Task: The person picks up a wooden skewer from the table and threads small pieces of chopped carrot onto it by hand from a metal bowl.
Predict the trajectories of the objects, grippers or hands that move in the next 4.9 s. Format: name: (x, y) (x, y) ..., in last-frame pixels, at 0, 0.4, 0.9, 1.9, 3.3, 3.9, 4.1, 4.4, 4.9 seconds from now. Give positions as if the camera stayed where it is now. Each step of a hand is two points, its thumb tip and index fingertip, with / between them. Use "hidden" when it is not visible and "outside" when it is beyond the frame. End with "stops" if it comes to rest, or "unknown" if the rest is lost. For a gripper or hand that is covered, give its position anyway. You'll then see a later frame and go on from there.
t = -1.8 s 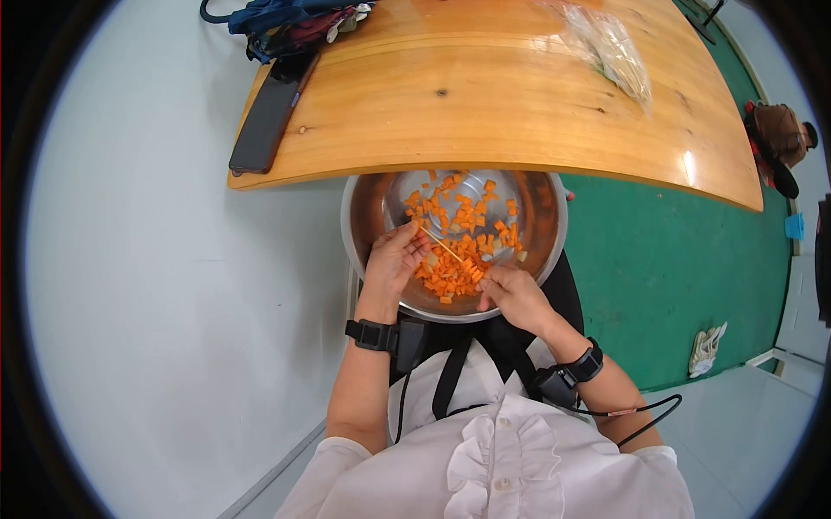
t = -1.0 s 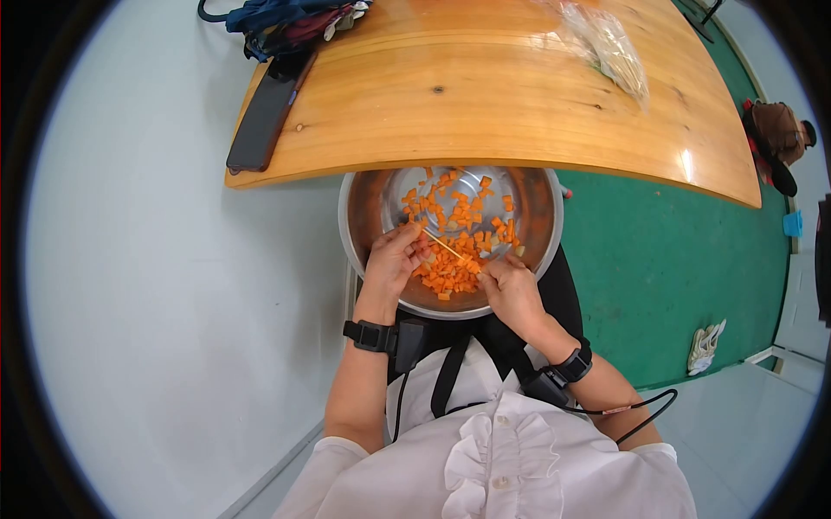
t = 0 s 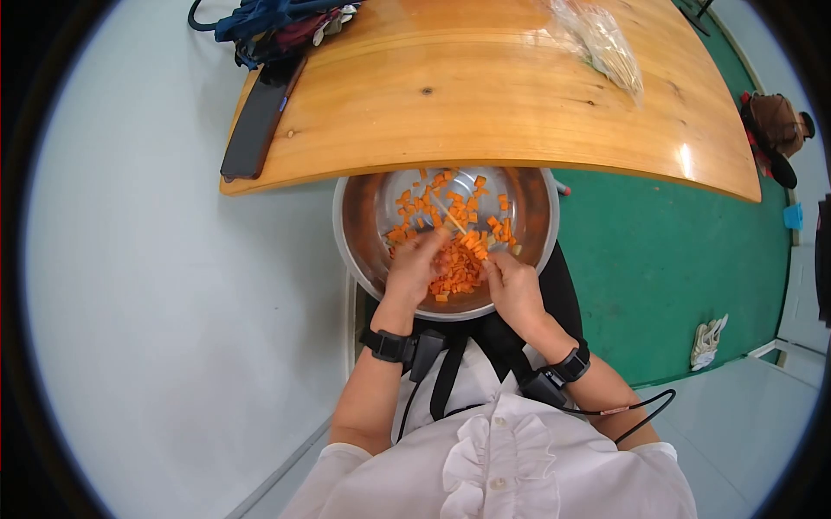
wooden skewer with carrot pieces: (465, 234) (471, 231) (454, 242) (450, 249) (455, 247) (459, 240) (463, 237) (474, 227) (465, 230)
small carrot piece: hidden hidden (410, 208) (411, 218) (441, 233) (459, 241) (466, 240) (477, 231) hidden
left hand: (441, 231)/(444, 234) (425, 201)/(422, 196) (409, 213)/(405, 202) (404, 223)/(403, 212) (433, 243)/(438, 230) (444, 251)/(454, 236) (439, 238)/(447, 223) (445, 214)/(442, 204) (428, 214)/(423, 205)

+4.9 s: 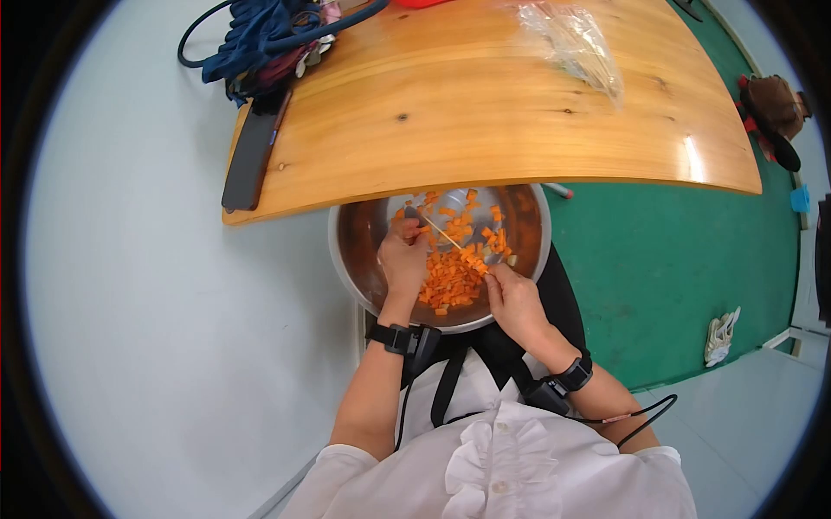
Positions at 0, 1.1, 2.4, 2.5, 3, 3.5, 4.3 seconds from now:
wooden skewer with carrot pieces: (458, 247) (447, 264) (459, 255) (458, 255) (475, 238) (469, 237) (452, 257)
small carrot piece: (423, 230) (411, 237) (458, 255) (457, 255) (474, 237) (471, 241) hidden
left hand: (424, 232)/(418, 223) (408, 242)/(406, 233) (445, 264)/(454, 250) (443, 265)/(454, 251) (429, 275)/(433, 262) (430, 285)/(434, 272) (404, 255)/(404, 244)

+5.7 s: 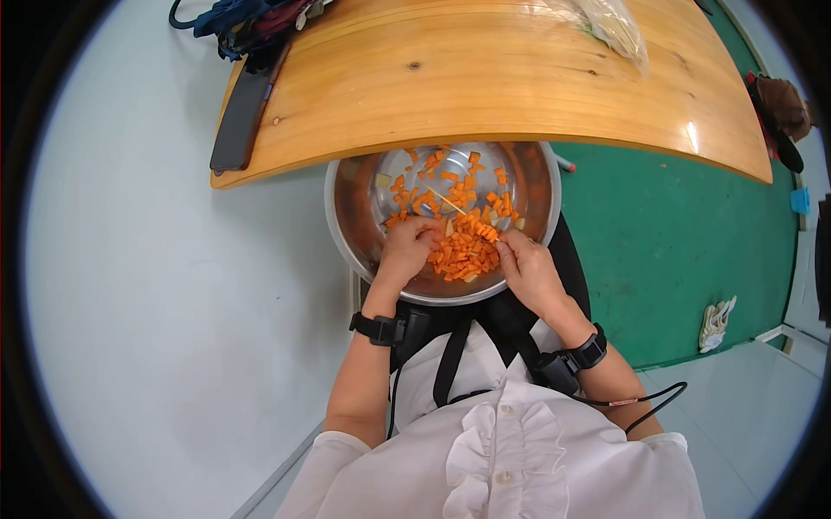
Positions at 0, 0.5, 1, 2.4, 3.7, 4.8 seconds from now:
left hand: (432, 232)/(439, 227) (467, 249)/(466, 236) (422, 239)/(428, 226) (415, 221)/(417, 213) (465, 265)/(478, 251) (437, 266)/(429, 216)

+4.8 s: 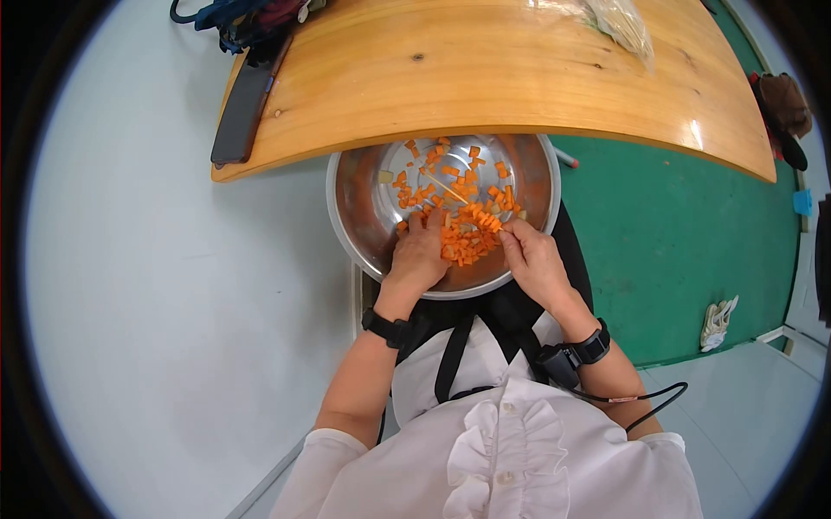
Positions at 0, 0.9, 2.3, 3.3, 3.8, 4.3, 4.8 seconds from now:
wooden skewer with carrot pieces: (470, 206) (471, 202) (460, 220) stops
left hand: (439, 260)/(430, 209) (416, 210)/(418, 200) (405, 203)/(408, 194) (415, 211)/(415, 199) (410, 207)/(410, 196) stops

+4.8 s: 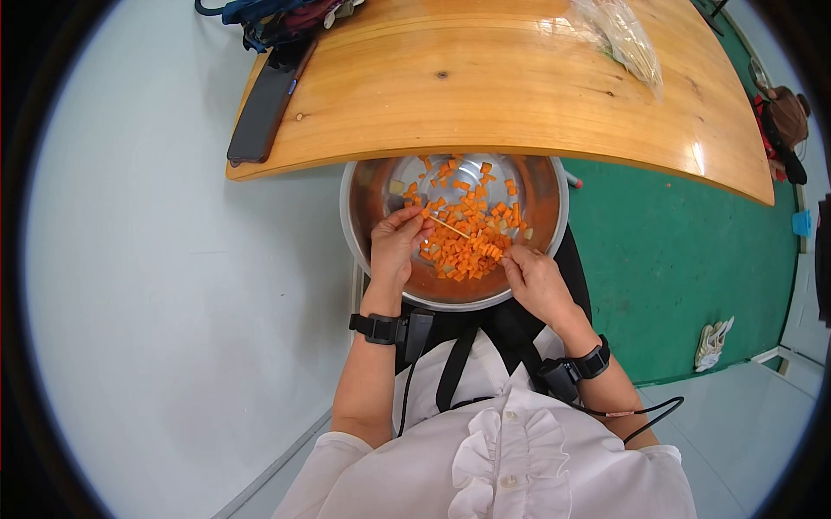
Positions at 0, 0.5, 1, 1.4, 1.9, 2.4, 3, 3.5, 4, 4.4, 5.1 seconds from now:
wooden skewer with carrot pieces: (469, 237) (469, 237) (466, 240) (465, 239) (464, 240) (464, 241) (461, 244) (463, 244) (464, 242) (475, 235) (488, 222)
small carrot piece: (426, 213) (426, 213) (426, 217) (422, 215) (424, 217) (425, 218) (427, 218) (426, 219) (455, 235) (469, 228) (482, 217)
left hand: (418, 215)/(420, 208) (419, 215)/(421, 209) (424, 220)/(426, 214) (417, 207)/(426, 213) (421, 208)/(430, 217) (422, 211)/(431, 221) (421, 211)/(429, 219) (423, 212)/(429, 221) (453, 229)/(454, 235) (436, 225)/(441, 223) (443, 240)/(442, 231)
right hand: (507, 262)/(511, 263) (506, 262)/(511, 263) (503, 265)/(507, 267) (503, 261)/(505, 264) (501, 263)/(504, 266) (506, 262)/(506, 266) (497, 267)/(498, 278) (497, 269)/(497, 278) (496, 269)/(497, 276) (505, 259)/(505, 268) (512, 250)/(511, 257)

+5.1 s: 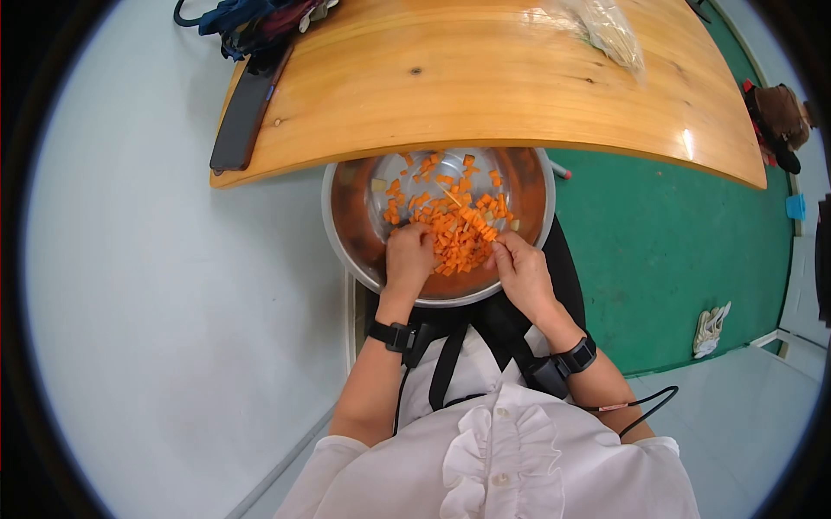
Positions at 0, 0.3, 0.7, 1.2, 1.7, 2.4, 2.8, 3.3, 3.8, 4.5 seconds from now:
wooden skewer with carrot pieces: (471, 217) (468, 220) (465, 218) (461, 224) (449, 237) (451, 238) (451, 239) (452, 239) (453, 239) (457, 224)
small carrot piece: hidden hidden hidden (413, 217) (408, 213) (410, 215) (413, 219) (414, 223) (439, 228) hidden
left hand: (428, 237)/(427, 227) (419, 228)/(416, 219) (443, 239)/(449, 228) (413, 219)/(415, 216) (407, 217)/(408, 208) (404, 219)/(406, 209) (407, 225)/(410, 213) (408, 227)/(411, 218) (431, 233)/(433, 220) (392, 230)/(397, 211)
right hand: (497, 244)/(496, 251) (495, 247)/(494, 251) (493, 248)/(492, 251) (492, 252)/(495, 257) (488, 258)/(492, 262) (487, 261)/(493, 264) (487, 265)/(492, 268) (492, 261)/(496, 265) (484, 258)/(483, 268) (487, 255)/(493, 259)

